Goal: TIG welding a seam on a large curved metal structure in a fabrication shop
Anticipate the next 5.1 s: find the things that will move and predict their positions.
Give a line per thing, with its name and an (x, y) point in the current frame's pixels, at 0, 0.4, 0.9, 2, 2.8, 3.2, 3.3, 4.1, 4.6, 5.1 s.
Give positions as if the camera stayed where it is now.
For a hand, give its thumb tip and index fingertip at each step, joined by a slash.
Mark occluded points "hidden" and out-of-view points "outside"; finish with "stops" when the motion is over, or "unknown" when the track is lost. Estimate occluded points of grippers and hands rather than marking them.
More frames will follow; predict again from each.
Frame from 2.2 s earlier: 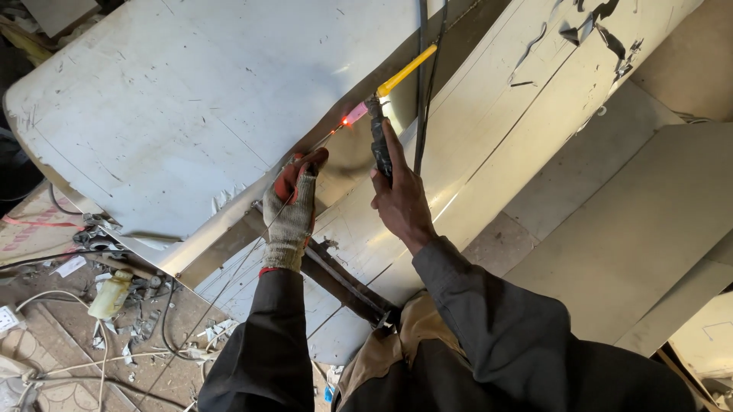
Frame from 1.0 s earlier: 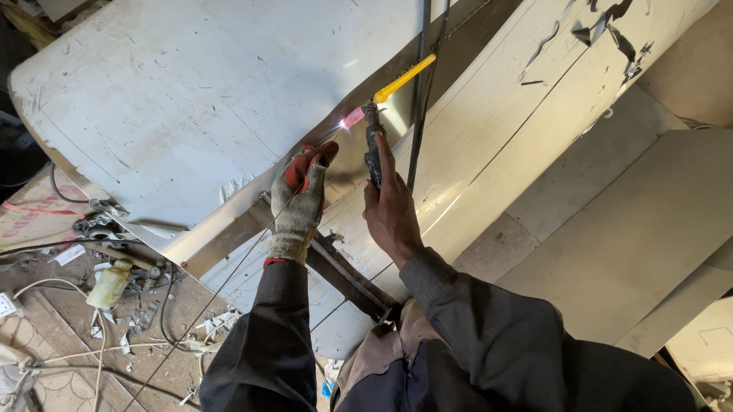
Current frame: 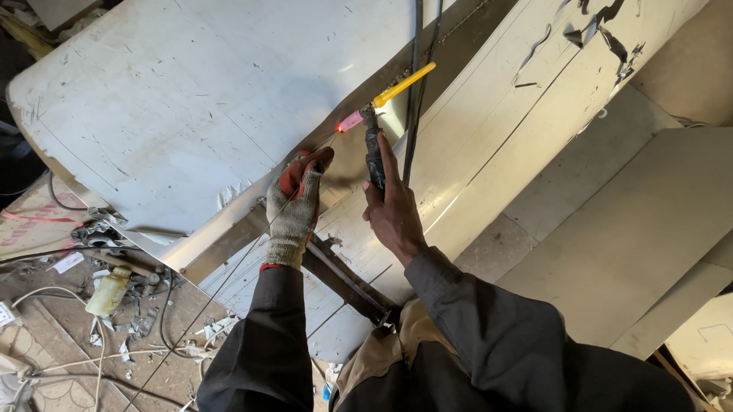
TIG torch with pink nozzle and yellow cap: (372, 132) (370, 133) (369, 134) (363, 139) (364, 140) (368, 145) (366, 146) (371, 134) (371, 128) (351, 142)
thin metal filler rod: (266, 229) (265, 230) (256, 243) (259, 235) (259, 237) (257, 231) (255, 232) (240, 247) (222, 290) (191, 270)
left hand: (311, 161)/(318, 146) (315, 161)/(320, 149) (308, 173)/(306, 158) (304, 168)/(308, 162) (302, 170)/(303, 167) (308, 167)/(310, 166) (309, 165)/(310, 166) (281, 185)/(283, 184) (263, 216)/(261, 208) (248, 202)/(252, 199)
right hand: (368, 184)/(379, 132) (368, 186)/(372, 134) (366, 189)/(370, 135) (362, 193)/(369, 141) (362, 195)/(366, 142) (368, 194)/(374, 142) (367, 196)/(372, 143) (371, 187)/(371, 133) (370, 180)/(375, 123) (350, 178)/(362, 130)

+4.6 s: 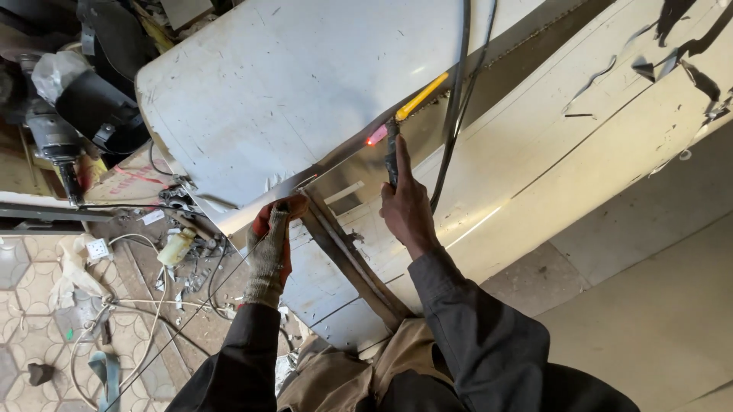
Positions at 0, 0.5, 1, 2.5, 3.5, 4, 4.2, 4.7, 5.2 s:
TIG torch with pink nozzle and yellow cap: (393, 140) (374, 149) (361, 165) (345, 176) (355, 169) (354, 169) (356, 169) (358, 165) (356, 153)
thin metal filler rod: (247, 254) (230, 234) (242, 226) (245, 229) (247, 224) (240, 227) (243, 226) (121, 204) hidden
left hand: (291, 200)/(291, 194) (283, 188)/(287, 186) (304, 182)/(311, 176) (308, 185)/(317, 176) (308, 186)/(312, 177) (299, 183)/(309, 176) (302, 181)/(310, 174) (130, 192)/(142, 180) (215, 198)/(219, 188)
right hand: (384, 185)/(397, 136) (368, 181)/(386, 140) (353, 193)/(374, 157) (327, 205)/(342, 171) (348, 201)/(369, 162) (348, 200)/(368, 163) (349, 201)/(368, 163) (350, 199)/(372, 159) (342, 182)/(371, 143)

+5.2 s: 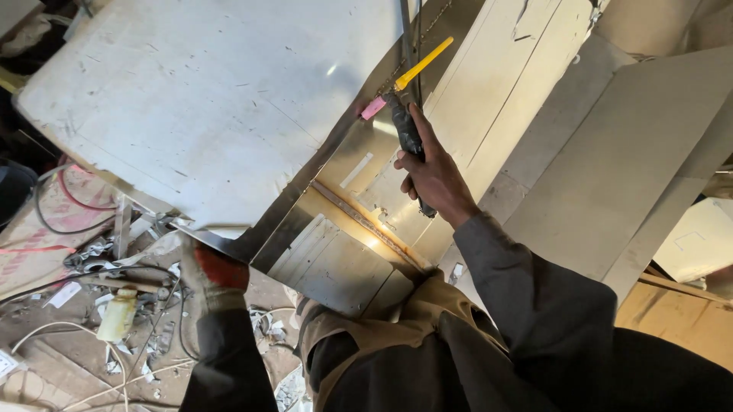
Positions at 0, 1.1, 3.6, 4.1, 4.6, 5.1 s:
TIG torch with pink nozzle and yellow cap: (403, 121) (396, 119) (402, 120) (374, 127) (354, 165) (330, 210)
thin metal filler rod: hidden hidden hidden hidden (288, 268) (244, 333)
left hand: (207, 234)/(205, 221) (273, 217)/(276, 210) unknown
right hand: (400, 156)/(413, 106) (394, 162)/(416, 119) (409, 153)/(431, 100) (380, 174)/(399, 120) unknown

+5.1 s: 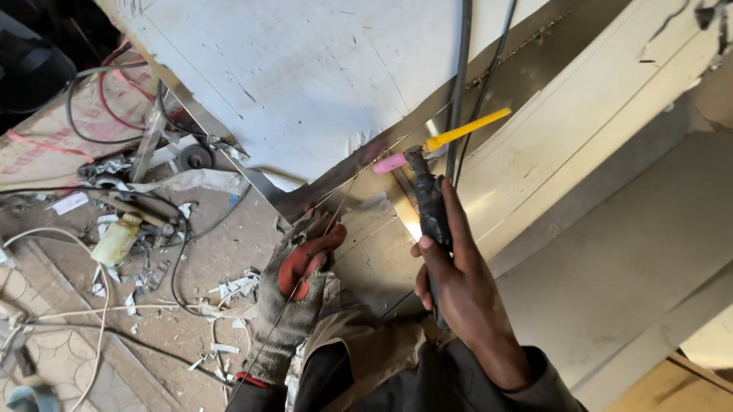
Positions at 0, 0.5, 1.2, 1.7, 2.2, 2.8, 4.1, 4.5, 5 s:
TIG torch with pink nozzle and yellow cap: (426, 187) (417, 194) (416, 192) (413, 194) (406, 195) (401, 199) (397, 202) (394, 201) (390, 205)
thin metal filler rod: (291, 298) (276, 279) (303, 293) (300, 300) (295, 304) (276, 310) (256, 311) stops
left hand: (304, 283)/(340, 229) (323, 258)/(333, 219) (314, 236)/(321, 201) (320, 227)/(323, 191) (321, 225)/(324, 189) (306, 234)/(311, 200) (304, 237)/(312, 212) (306, 239)/(317, 217) (316, 239)/(329, 220)
right hand: (427, 238)/(448, 181) (410, 239)/(440, 189) (407, 233)/(439, 182) (399, 238)/(433, 186) (385, 243)/(421, 192) (377, 248)/(409, 198) (382, 252)/(417, 199) (376, 258)/(409, 202) (365, 277)/(394, 213)

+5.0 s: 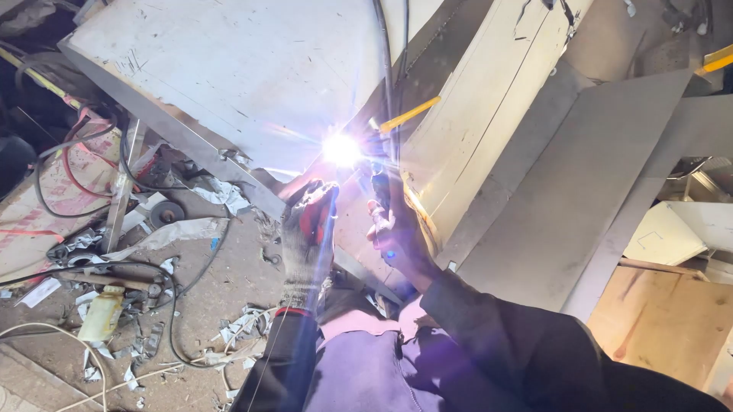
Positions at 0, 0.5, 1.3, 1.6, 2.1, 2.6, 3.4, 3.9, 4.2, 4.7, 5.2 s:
TIG torch with pink nozzle and yellow cap: (378, 160) (378, 161) (373, 163) (373, 164) (374, 166) (375, 168) (366, 177) (368, 181) (363, 181) (371, 176) (361, 183)
thin metal filler rod: (301, 268) (301, 269) (297, 269) (297, 270) (297, 269) (283, 297) (281, 291) (279, 288) (275, 288) stops
left hand: (332, 198)/(336, 186) (327, 212)/(330, 194) (322, 205)/(316, 185) (322, 207)/(312, 187) (319, 211)/(328, 195) (312, 233)/(317, 215) (317, 227)/(312, 212) (320, 230)/(311, 218) (305, 238)/(310, 223) (304, 246)/(310, 228) (303, 234)/(310, 216)
right hand: (374, 218)/(382, 166) (375, 204)/(386, 161) (373, 207)/(384, 162) (374, 209)/(382, 163) (378, 241)/(382, 178) (376, 214)/(383, 167) (370, 224)/(376, 178) (362, 239)/(380, 179) (359, 247)/(373, 186) (370, 223)/(380, 178) (366, 229)/(371, 184)

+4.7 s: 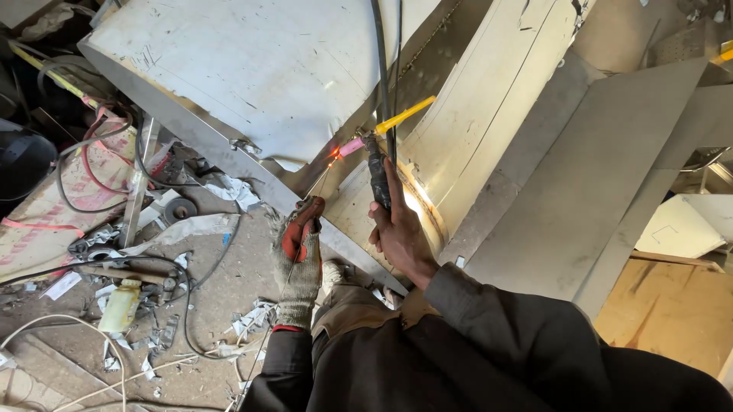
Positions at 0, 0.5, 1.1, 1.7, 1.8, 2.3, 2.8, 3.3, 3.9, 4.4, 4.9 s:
TIG torch with pink nozzle and yellow cap: (376, 160) (366, 167) (364, 171) (364, 171) (364, 171) (367, 170) (361, 175) (359, 175) (360, 176) stops
thin metal filler rod: (284, 272) (282, 274) (282, 273) (283, 274) (283, 275) (285, 274) (281, 278) (281, 277) (281, 280) (274, 287) (275, 287)
left hand: (312, 230)/(318, 213) (311, 219)/(317, 202) (304, 221)/(315, 205) (301, 227)/(311, 206) (301, 231)/(312, 209) (308, 222)/(315, 205) (305, 220)/(311, 204) (303, 224)/(308, 209) (310, 232)/(310, 212) (295, 233)/(306, 216) (295, 236)/(307, 217)
right hand: (376, 206)/(385, 163) (371, 213)/(377, 168) (365, 215)/(370, 167) (364, 220)/(371, 173) (366, 219)/(372, 174) (372, 216)/(379, 172) (368, 221)/(371, 178) (365, 224)/(369, 180) (371, 249)/(364, 182) (366, 224)/(367, 177) (367, 224)/(367, 181)

